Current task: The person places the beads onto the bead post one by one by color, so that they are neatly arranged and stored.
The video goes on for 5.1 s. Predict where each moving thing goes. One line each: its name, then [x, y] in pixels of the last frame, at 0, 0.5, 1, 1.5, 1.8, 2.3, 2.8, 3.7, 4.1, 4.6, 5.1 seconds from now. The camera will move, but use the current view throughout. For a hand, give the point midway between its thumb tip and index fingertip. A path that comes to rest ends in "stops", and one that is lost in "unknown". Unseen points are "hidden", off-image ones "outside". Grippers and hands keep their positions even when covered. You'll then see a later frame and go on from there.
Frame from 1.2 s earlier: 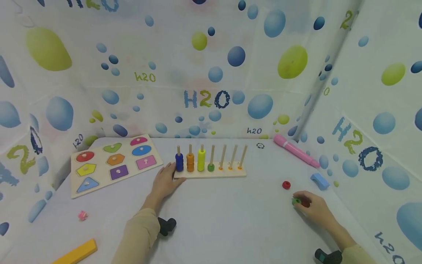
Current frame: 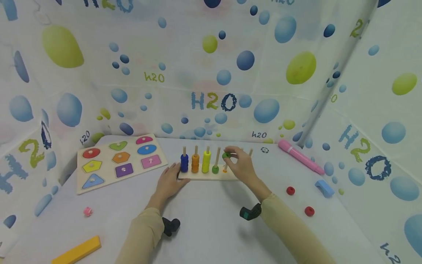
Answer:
green wooden bead: [226, 155] [219, 147] [216, 165] stops
red wooden bead: [290, 191] [290, 191] [290, 191] [290, 191] [291, 191] [292, 191] [281, 182] [236, 146] [232, 146] [225, 169] [225, 169]
right hand: [220, 154] [213, 144] [219, 154] [247, 168] [270, 174] [280, 185] [273, 180] [230, 145] [225, 144] [238, 153] [276, 182]

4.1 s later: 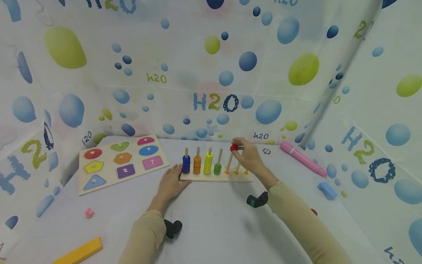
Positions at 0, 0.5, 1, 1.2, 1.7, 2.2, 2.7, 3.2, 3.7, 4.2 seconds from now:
red wooden bead: [234, 147] [227, 170] stops
red wooden bead: [314, 212] [314, 212] [316, 214] [316, 215] [318, 217] [304, 207] [255, 173] [237, 149] [232, 151] [228, 166]
right hand: [228, 145] [240, 154] [278, 184] [290, 195] [309, 210] [296, 202] [249, 169] [231, 145] [228, 144] [237, 145]

